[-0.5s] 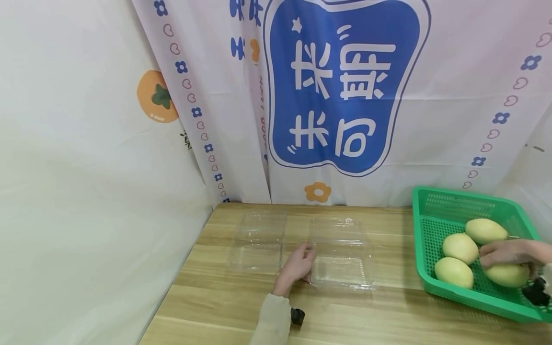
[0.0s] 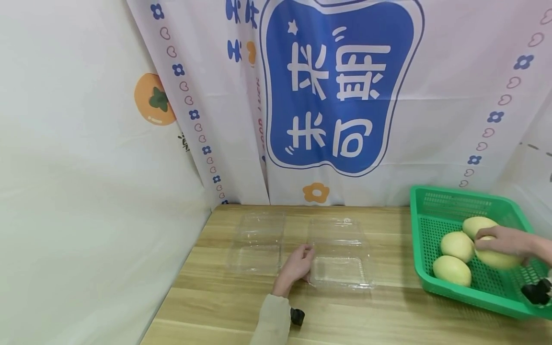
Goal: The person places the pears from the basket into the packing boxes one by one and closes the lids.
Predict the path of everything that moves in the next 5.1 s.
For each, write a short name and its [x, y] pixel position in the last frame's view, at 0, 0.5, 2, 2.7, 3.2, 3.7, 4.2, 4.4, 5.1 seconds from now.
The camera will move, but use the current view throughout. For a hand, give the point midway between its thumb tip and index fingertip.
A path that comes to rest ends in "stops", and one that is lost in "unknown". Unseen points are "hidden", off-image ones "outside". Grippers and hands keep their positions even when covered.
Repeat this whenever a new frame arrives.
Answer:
pale yellow pear: [499, 255] [489, 242] [438, 235] [415, 242] [404, 245] [395, 248] [383, 250] [378, 253] [360, 257]
right hand: [465, 239] [459, 228] [416, 219] [394, 225] [384, 228] [375, 231] [365, 234] [359, 237] [341, 242]

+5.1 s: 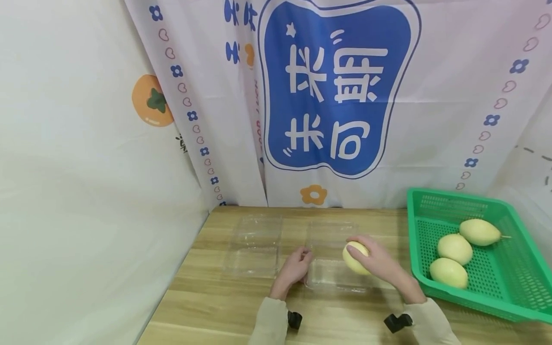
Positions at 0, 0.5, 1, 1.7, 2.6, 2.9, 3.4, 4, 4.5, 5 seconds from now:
pale yellow pear: [357, 259] [351, 260] [347, 262] [343, 263] [344, 266] [343, 268] [342, 267] [347, 268] stops
right hand: [338, 244] [334, 245] [329, 248] [326, 254] [329, 256] [329, 257] [328, 257] [331, 255] [336, 254] [341, 247]

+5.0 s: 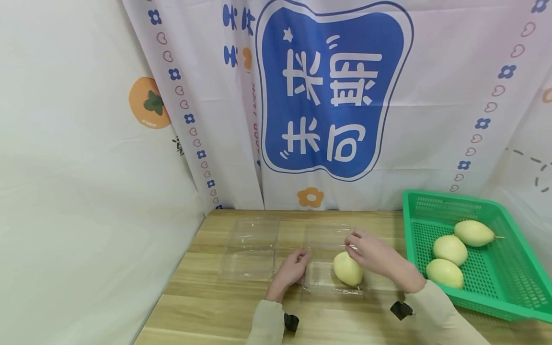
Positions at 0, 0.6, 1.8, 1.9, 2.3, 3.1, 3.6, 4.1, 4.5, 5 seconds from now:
right hand: [339, 248] [351, 236] [385, 229] [387, 230] [398, 232] [408, 251] [413, 258] [414, 263] [414, 265] [413, 269]

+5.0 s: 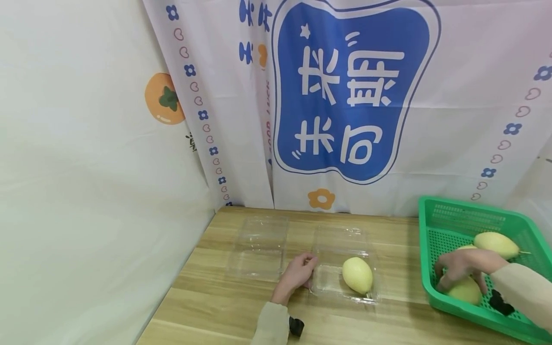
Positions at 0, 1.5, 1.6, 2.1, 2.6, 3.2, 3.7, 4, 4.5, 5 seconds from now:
pale yellow pear: [463, 289] hidden [469, 266] [463, 258] [456, 255] [432, 250] [409, 252] [398, 253] [385, 258] [371, 263]

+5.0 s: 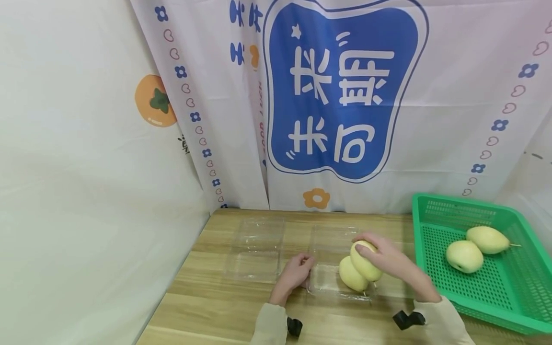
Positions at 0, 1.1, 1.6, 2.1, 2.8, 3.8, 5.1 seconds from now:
pale yellow pear: [367, 261] [353, 265] [343, 269] [333, 270] [329, 268] [324, 276] [328, 276]
right hand: [345, 243] [333, 248] [322, 253] [314, 258] [312, 259] [311, 267] [338, 249]

